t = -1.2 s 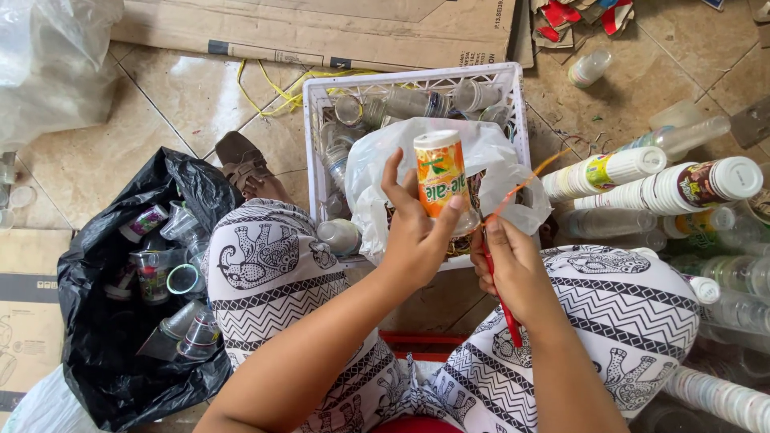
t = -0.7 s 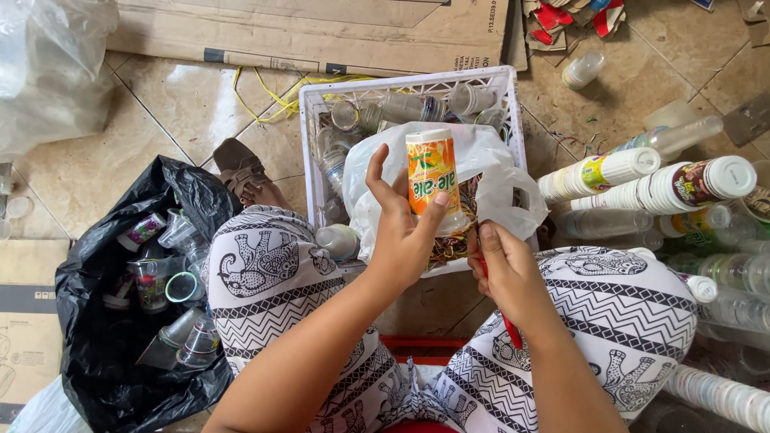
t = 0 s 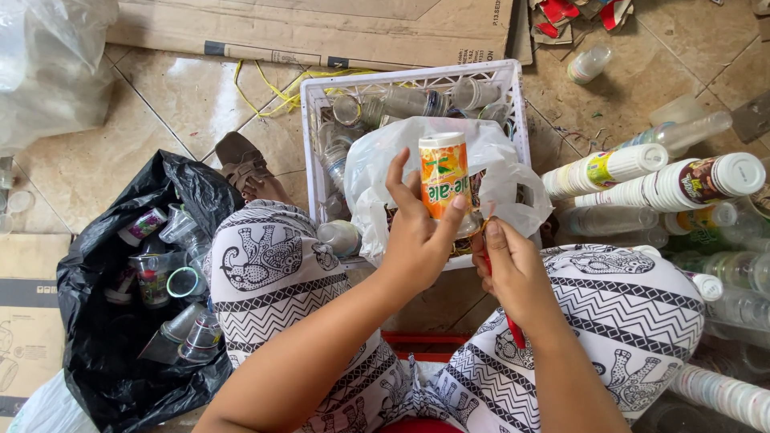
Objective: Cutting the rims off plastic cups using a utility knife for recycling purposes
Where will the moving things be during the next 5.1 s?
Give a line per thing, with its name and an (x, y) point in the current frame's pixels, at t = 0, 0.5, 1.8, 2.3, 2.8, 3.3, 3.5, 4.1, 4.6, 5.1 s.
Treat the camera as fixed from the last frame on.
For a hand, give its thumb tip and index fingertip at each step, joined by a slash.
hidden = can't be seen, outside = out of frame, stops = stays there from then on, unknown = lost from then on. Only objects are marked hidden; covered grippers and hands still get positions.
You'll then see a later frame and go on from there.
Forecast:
orange Ale-Ale plastic cup: (446, 182) (441, 177) (438, 180) (438, 178) (433, 175) (434, 177) (435, 177) (438, 181) (430, 175) (428, 174)
left hand: (466, 195)/(404, 144) (452, 192)/(392, 142) (454, 189)/(393, 144) (447, 187)/(395, 148) (446, 185)/(390, 146) (445, 192)/(388, 150) (447, 192)/(387, 151) (455, 201)/(393, 158) (450, 197)/(384, 155) (446, 193)/(380, 152)
right hand: (493, 222)/(473, 257) (497, 220)/(475, 253) (504, 219)/(481, 245) (481, 232)/(462, 250) (482, 231)/(465, 242) (482, 226)/(464, 238) (482, 225)/(464, 241) (482, 225)/(465, 238) (494, 218)/(472, 238) (479, 230)/(466, 226)

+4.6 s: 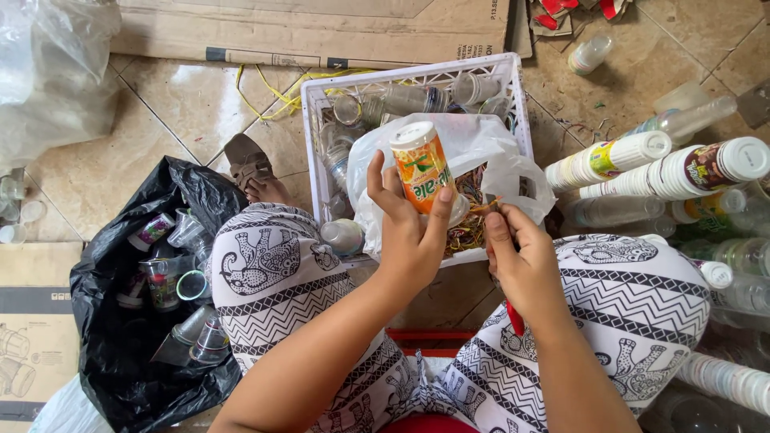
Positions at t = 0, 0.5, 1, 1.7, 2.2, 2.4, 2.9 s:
right hand: (492, 214)/(471, 235) (477, 226)/(465, 223) (473, 226)/(466, 217) (476, 225)/(466, 214) (481, 223)/(470, 214) (482, 224)/(470, 214) (489, 224)/(478, 212)

